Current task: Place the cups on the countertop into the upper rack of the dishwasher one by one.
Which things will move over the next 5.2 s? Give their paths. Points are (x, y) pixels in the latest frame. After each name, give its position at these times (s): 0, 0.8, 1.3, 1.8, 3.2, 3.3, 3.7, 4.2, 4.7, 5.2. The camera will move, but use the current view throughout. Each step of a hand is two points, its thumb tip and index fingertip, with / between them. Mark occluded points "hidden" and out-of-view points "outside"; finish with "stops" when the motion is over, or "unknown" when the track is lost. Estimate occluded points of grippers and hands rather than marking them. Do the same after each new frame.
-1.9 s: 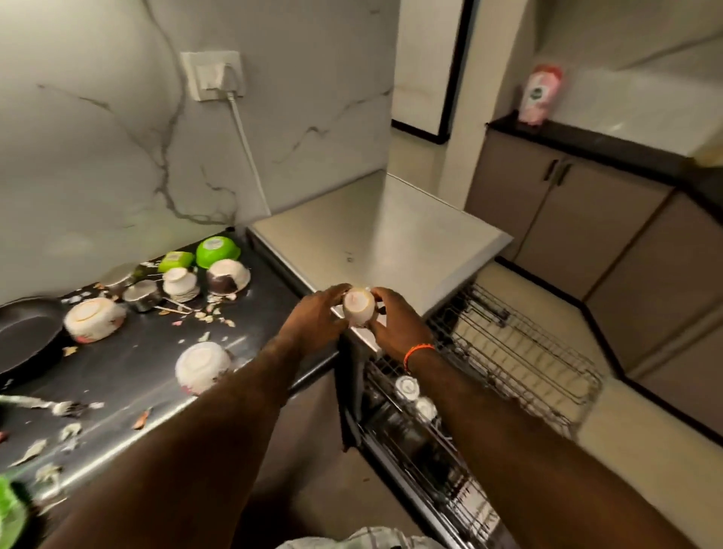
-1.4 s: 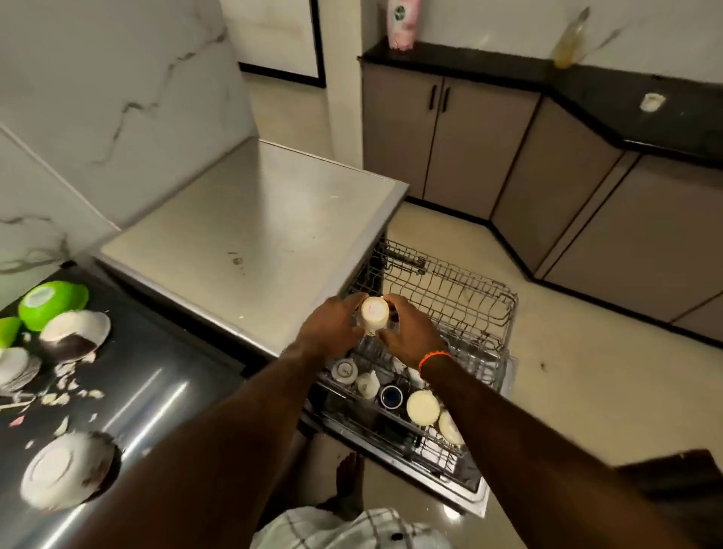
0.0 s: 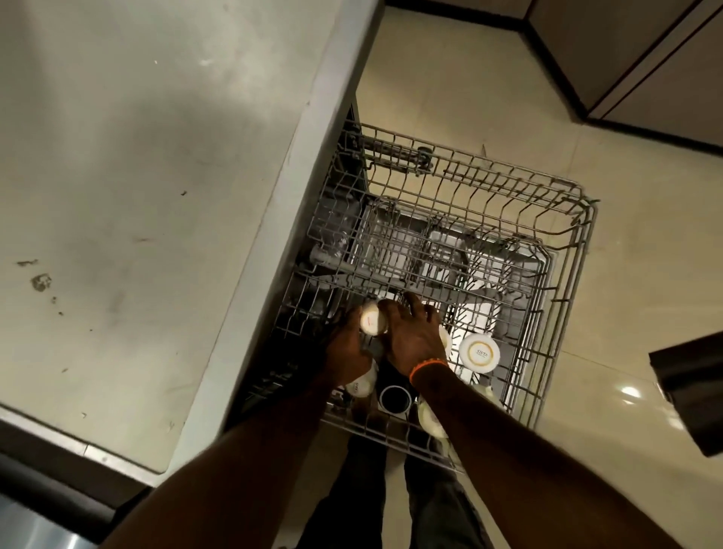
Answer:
small white ceramic cup: outside outside outside outside outside outside outside outside outside (6, 532)
left hand: (367, 351)/(358, 309) (375, 341)/(348, 286) (367, 386)/(341, 306) (142, 471)/(36, 408) outside outside outside outside outside outside
right hand: (377, 336)/(385, 299) (383, 349)/(395, 285) (369, 371)/(369, 287) (170, 436)/(116, 351) outside outside outside outside outside outside

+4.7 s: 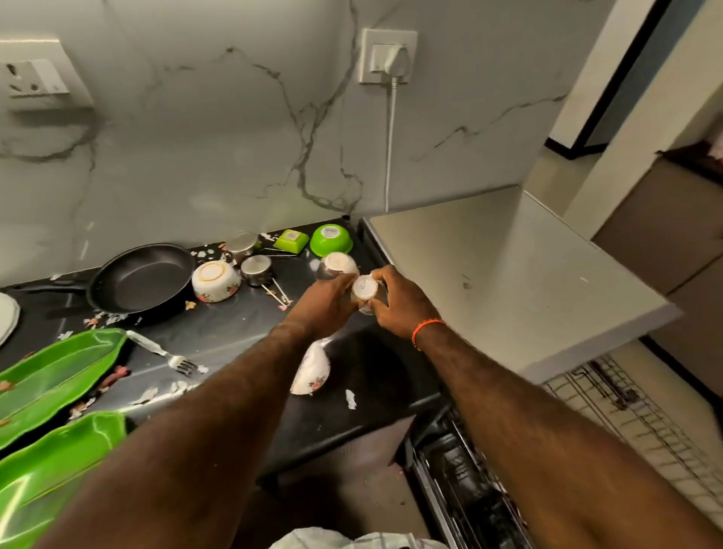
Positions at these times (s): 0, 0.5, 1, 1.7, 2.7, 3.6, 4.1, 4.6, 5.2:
small white ceramic cup: (364, 290) (503, 345) (617, 426) (534, 417) (524, 428) stops
left hand: (362, 302)/(359, 282) (507, 360)/(501, 331) (619, 435)/(626, 413) (537, 442)/(534, 401) (535, 443)/(527, 405) (630, 473)/(607, 421) (610, 453)/(589, 401) (481, 390)/(456, 345) (324, 338)/(300, 304)
right hand: (365, 306)/(373, 279) (518, 365)/(520, 334) (622, 442)/(632, 416) (542, 431)/(548, 407) (538, 436)/(553, 417) (616, 473)/(642, 436) (596, 462)/(617, 414) (496, 403)/(500, 353) (347, 352)/(349, 308)

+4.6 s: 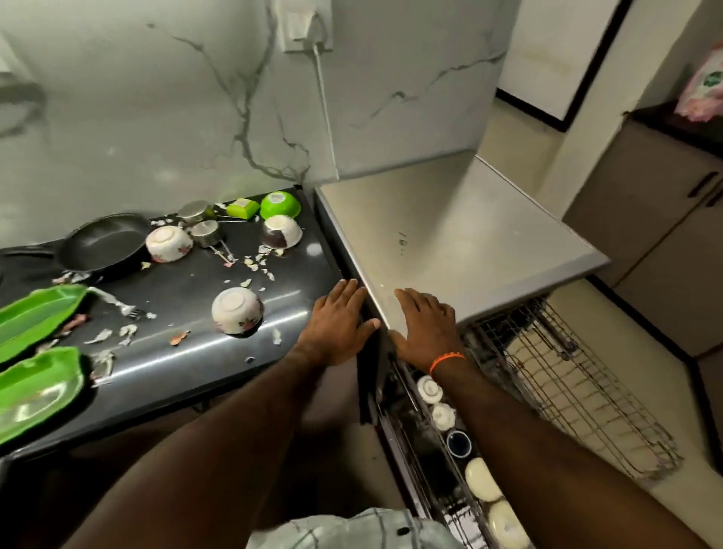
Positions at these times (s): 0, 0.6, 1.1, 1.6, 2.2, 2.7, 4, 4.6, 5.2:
small steel measuring cup: (206, 233) (206, 233) (206, 233) (206, 233) (205, 238) (219, 257) (465, 306) (529, 354) (518, 342)
left hand: (376, 318)/(361, 283) (240, 278)/(224, 252) (198, 266)/(183, 245) (191, 245)/(179, 223) (186, 245)/(185, 221) (211, 265)/(207, 237) (463, 320)/(469, 283) (524, 376)/(535, 347) (528, 359)/(529, 339)
right hand: (392, 330)/(400, 288) (265, 293)/(269, 255) (221, 271)/(226, 240) (200, 244)/(214, 219) (197, 247)/(210, 224) (230, 264)/(232, 243) (484, 338)/(480, 331) (547, 385)/(547, 373) (527, 366)/(529, 361)

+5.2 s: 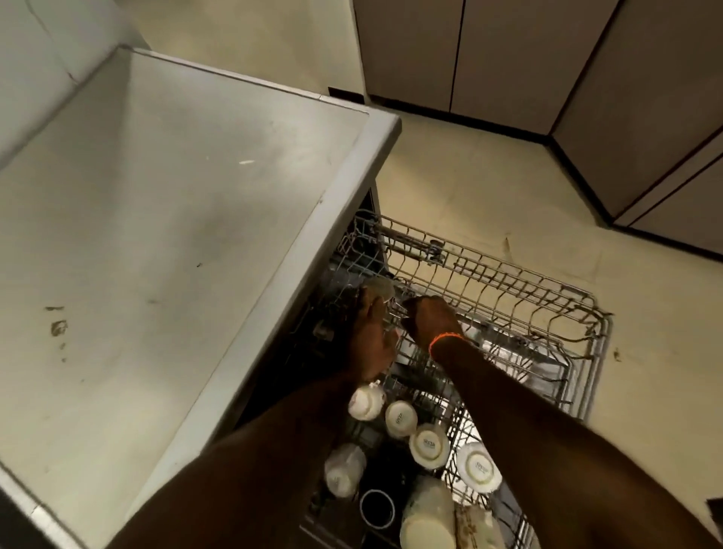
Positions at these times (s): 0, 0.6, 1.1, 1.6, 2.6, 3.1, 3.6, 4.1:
left hand: (395, 326)/(382, 291) (391, 327)/(373, 295) (416, 341)/(384, 283) (260, 449)/(219, 357) outside outside outside outside
right hand: (403, 321)/(404, 307) (405, 330)/(402, 304) (426, 345)/(436, 270) (297, 413)/(284, 310) outside outside outside outside

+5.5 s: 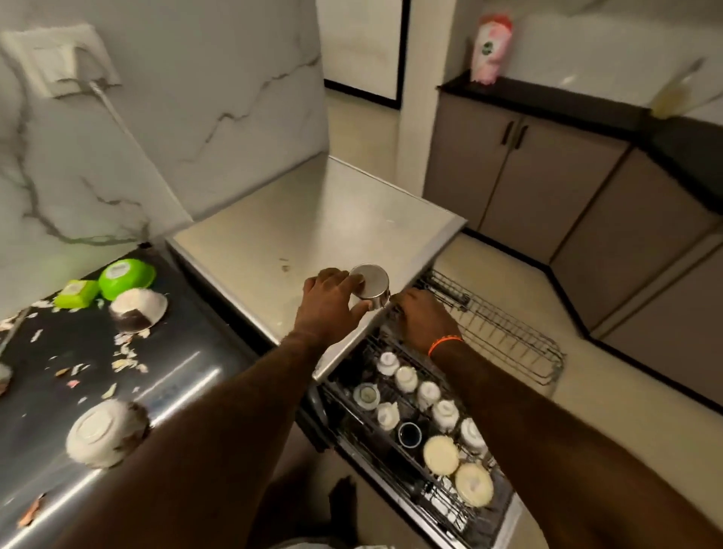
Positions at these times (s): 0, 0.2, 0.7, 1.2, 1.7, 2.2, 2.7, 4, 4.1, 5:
larger steel measuring cup: (369, 285) (424, 285) (473, 321) (469, 338) (462, 347) (461, 346) (461, 346) (461, 346) (461, 346) hidden
left hand: (370, 304)/(361, 281) (419, 299)/(416, 276) (459, 324)/(465, 315) (449, 349)/(463, 326) (448, 356)/(458, 334) (467, 340)/(466, 314) (469, 329)/(470, 296) (223, 362)/(193, 328) (185, 374)/(151, 344) (55, 344)/(24, 321)
right hand: (402, 315)/(394, 300) (446, 317)/(443, 313) (496, 347)/(490, 347) (491, 360)/(486, 362) (480, 371)/(475, 366) (476, 358)/(495, 336) (472, 344)/(502, 315) (262, 352)/(248, 310) (227, 361)/(212, 319) (88, 321)/(79, 287)

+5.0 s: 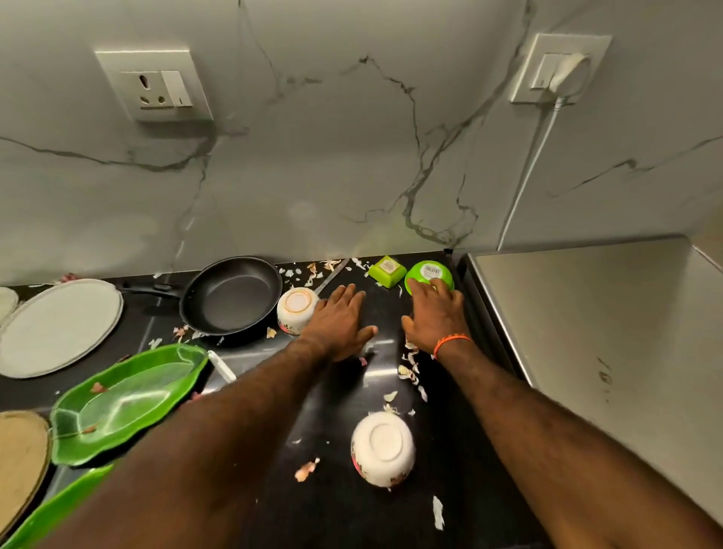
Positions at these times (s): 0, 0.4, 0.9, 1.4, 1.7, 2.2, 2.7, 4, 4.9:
small square green cup: (386, 271) (386, 271) (375, 296) (376, 312) (411, 332) (571, 444) outside outside outside
left hand: (375, 325)/(360, 286) (379, 298)/(366, 259) (373, 310)/(365, 273) (369, 327)/(367, 288) (404, 353)/(405, 303) (568, 480)/(589, 420) outside outside outside
right hand: (402, 317)/(410, 280) (387, 292)/(400, 254) (387, 310)/(385, 277) (386, 333)/(383, 293) (425, 358)/(423, 313) (591, 496)/(606, 437) outside outside outside

